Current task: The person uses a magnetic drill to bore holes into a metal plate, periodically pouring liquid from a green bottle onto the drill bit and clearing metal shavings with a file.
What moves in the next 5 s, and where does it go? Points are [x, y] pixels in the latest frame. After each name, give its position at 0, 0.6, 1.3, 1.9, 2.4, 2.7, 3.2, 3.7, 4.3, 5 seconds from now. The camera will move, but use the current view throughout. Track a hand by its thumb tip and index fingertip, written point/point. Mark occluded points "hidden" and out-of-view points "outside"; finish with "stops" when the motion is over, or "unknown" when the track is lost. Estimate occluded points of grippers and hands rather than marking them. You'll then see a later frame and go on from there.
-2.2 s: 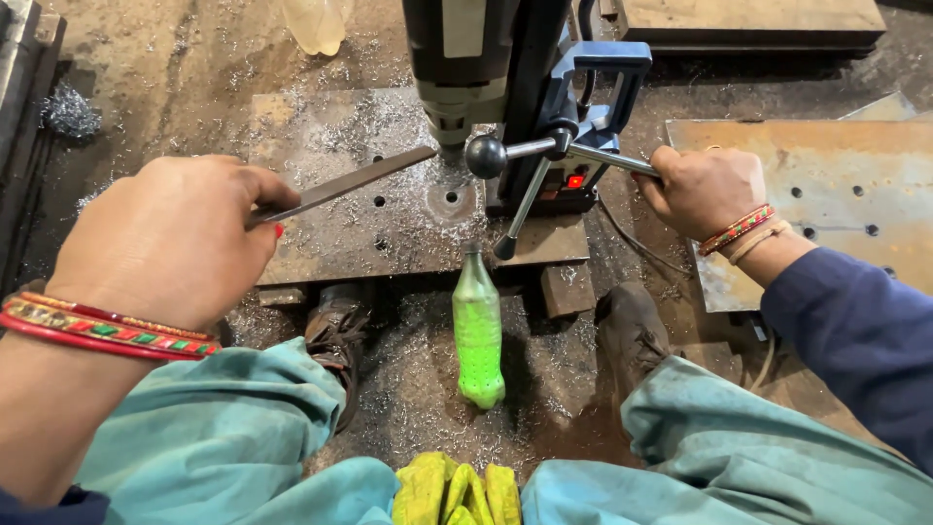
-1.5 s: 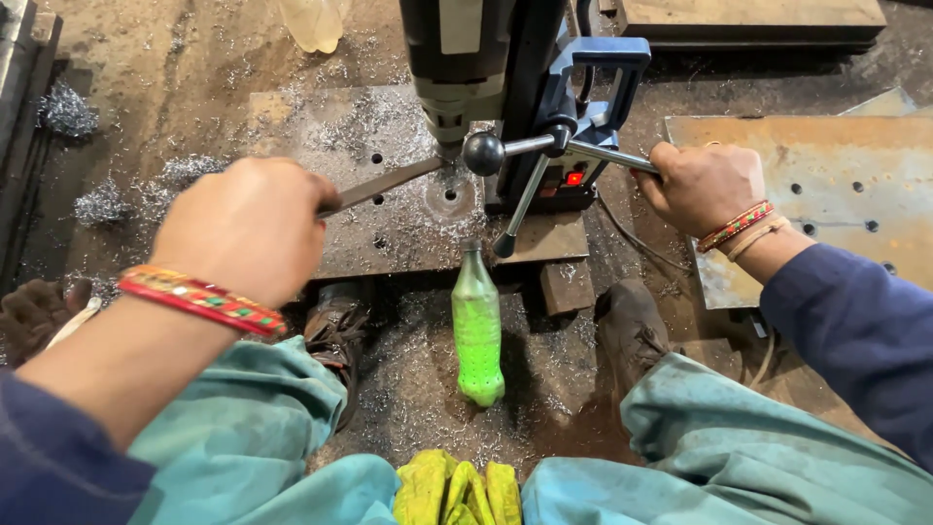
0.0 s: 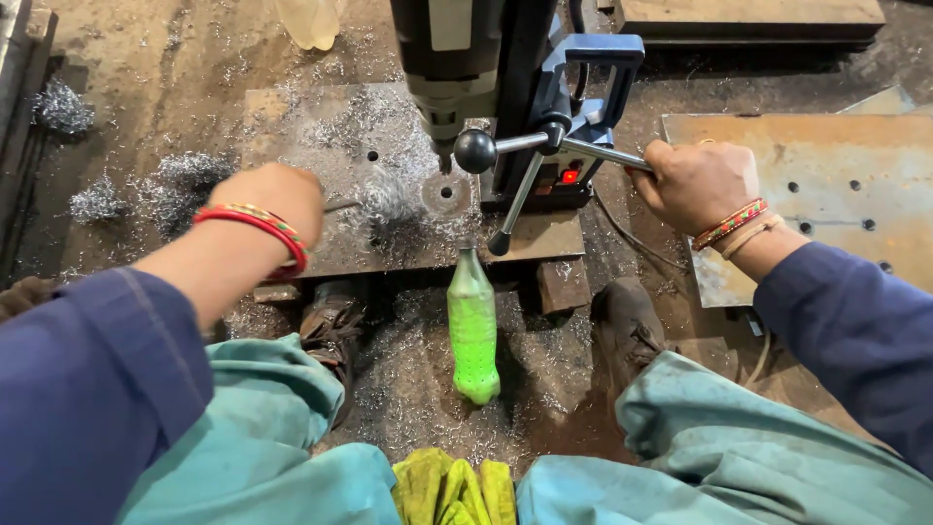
flat metal file: [332, 207] [306, 193] [394, 229] [396, 223] [396, 223] [396, 224] [396, 212] hidden hidden [391, 228]
left hand: [303, 204]/[301, 202] [267, 203]/[277, 197] [363, 234]/[363, 233] [368, 235]/[373, 235] [342, 249]/[344, 247] [363, 237]/[366, 235] [363, 221]/[366, 221] [351, 233]/[354, 227] [354, 226]/[374, 225] [358, 230]/[367, 228]

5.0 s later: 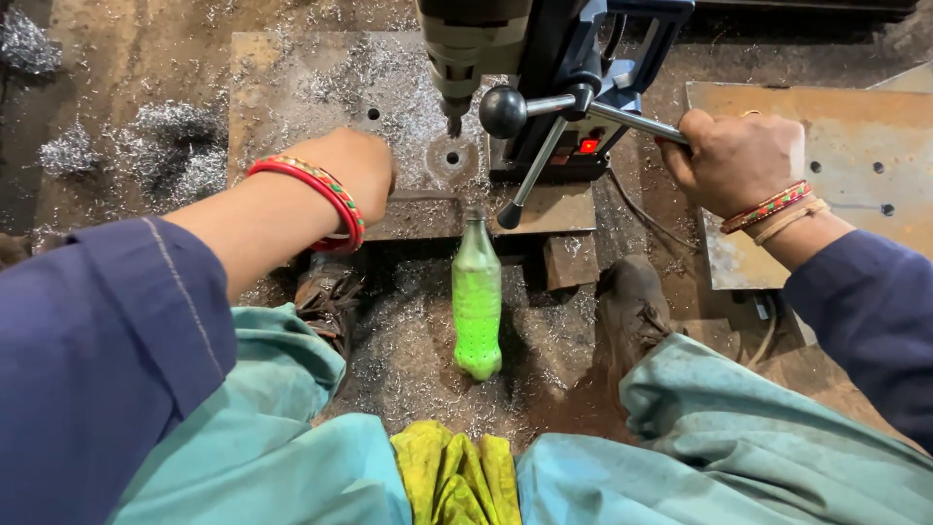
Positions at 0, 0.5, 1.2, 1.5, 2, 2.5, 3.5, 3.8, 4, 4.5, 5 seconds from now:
flat metal file: [399, 194] [356, 190] [333, 234] [344, 242] [407, 175] [352, 156] [250, 120] [238, 159] [269, 189] [295, 203] [295, 203]
left hand: [365, 195]/[373, 192] [325, 183]/[322, 186] [309, 220]/[304, 208] [319, 226]/[325, 221] [371, 175]/[370, 175] [374, 219]/[369, 214] [202, 132]/[207, 128] [193, 199]/[190, 173] [237, 248]/[220, 237] [273, 254]/[258, 258] [597, 273]/[591, 229]

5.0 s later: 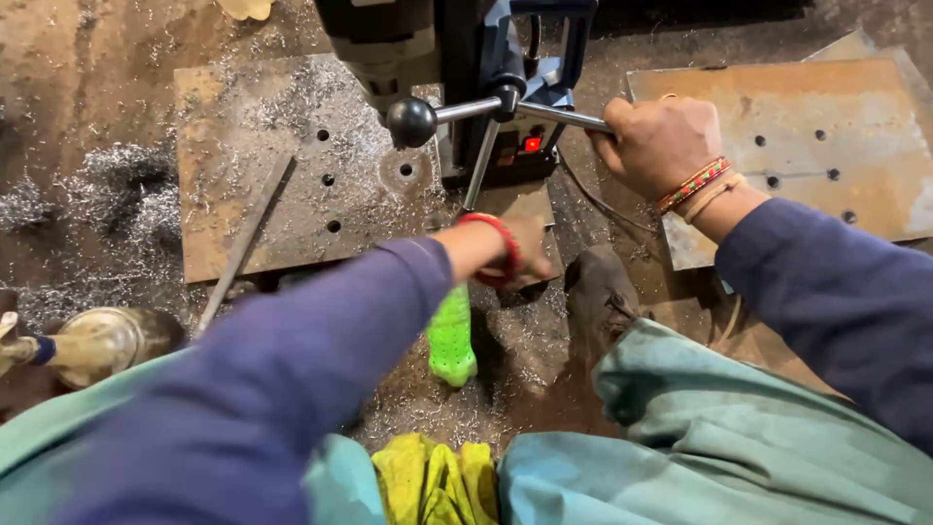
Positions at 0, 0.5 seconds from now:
left hand: [552, 277]/[544, 235] [576, 199]/[535, 162]

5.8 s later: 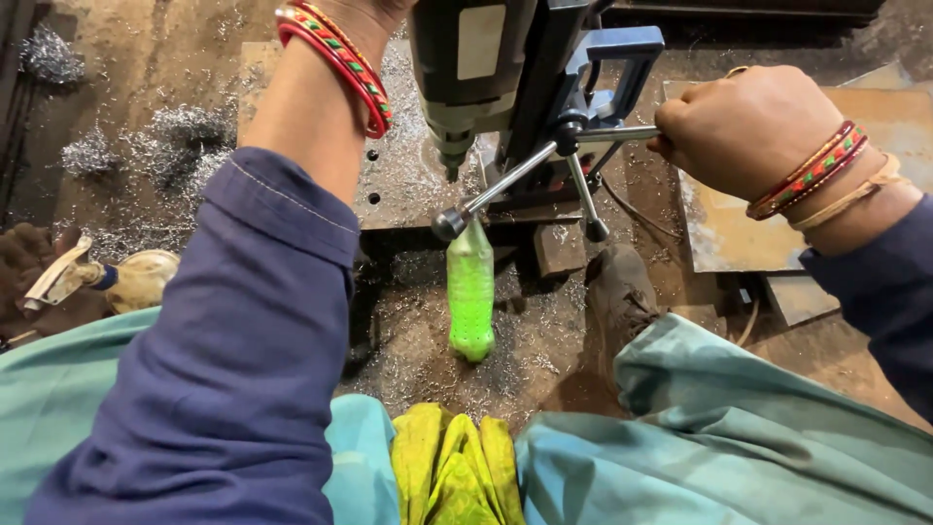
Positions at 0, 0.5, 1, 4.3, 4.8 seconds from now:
right hand: [656, 147]/[691, 136] [650, 157]/[671, 140] [507, 202]/[493, 151] [652, 158]/[683, 152] [648, 157]/[687, 149]

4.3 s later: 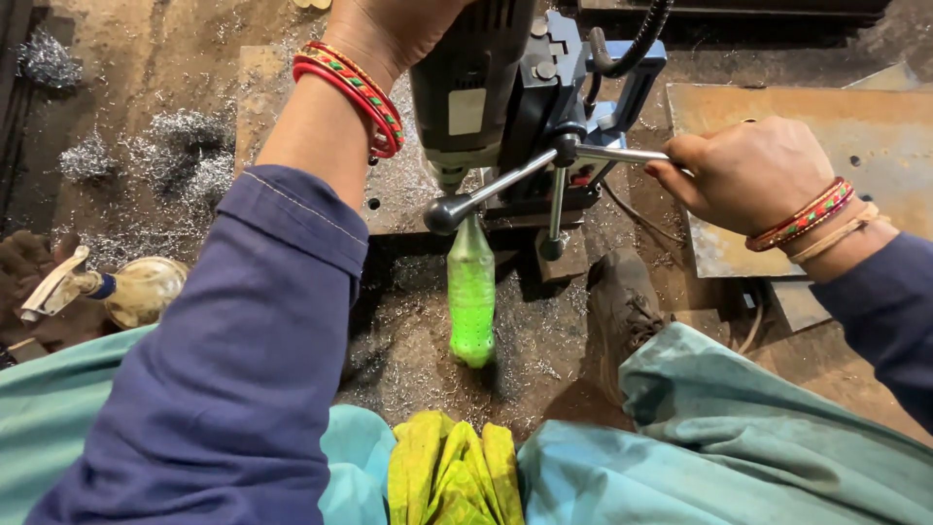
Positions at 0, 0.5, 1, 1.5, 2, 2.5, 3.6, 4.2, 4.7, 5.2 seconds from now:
right hand: [655, 171]/[686, 165] [651, 170]/[691, 161] [678, 175]/[666, 166] [589, 217]/[603, 141] [573, 193]/[578, 132] [568, 205]/[578, 130] [737, 80]/[681, 130] [644, 169]/[657, 152] [638, 171]/[664, 154] [576, 234]/[594, 211]

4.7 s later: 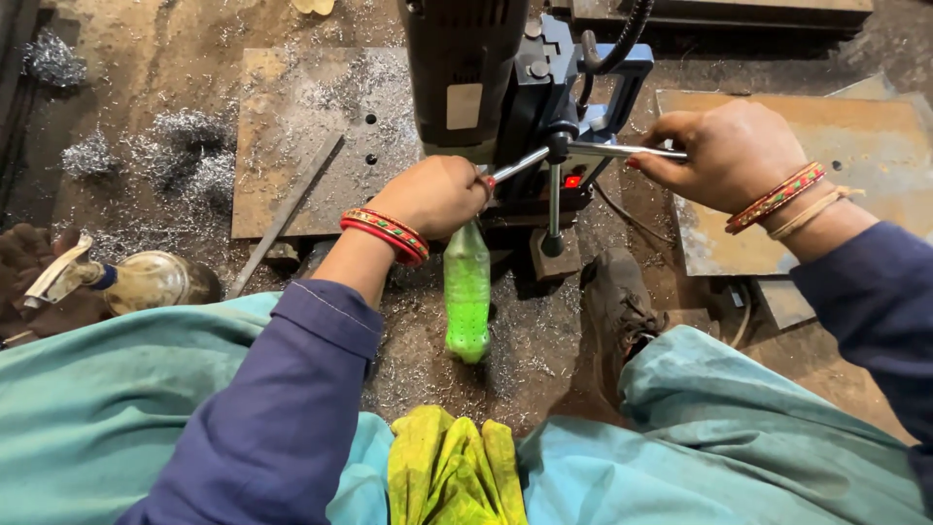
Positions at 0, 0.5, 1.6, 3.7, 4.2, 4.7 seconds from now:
magnetic drill with three-spoke feed handle: [520, 108] [516, 89] [533, 105] [521, 105] [522, 108] [522, 113]
left hand: [484, 187]/[466, 200] [603, 107]/[569, 111] [520, 69]/[504, 95] outside unknown
right hand: [635, 163]/[661, 148] [574, 230]/[592, 208] [584, 229]/[586, 210] [582, 220]/[613, 168] [624, 198]/[631, 184] [634, 180]/[657, 187]

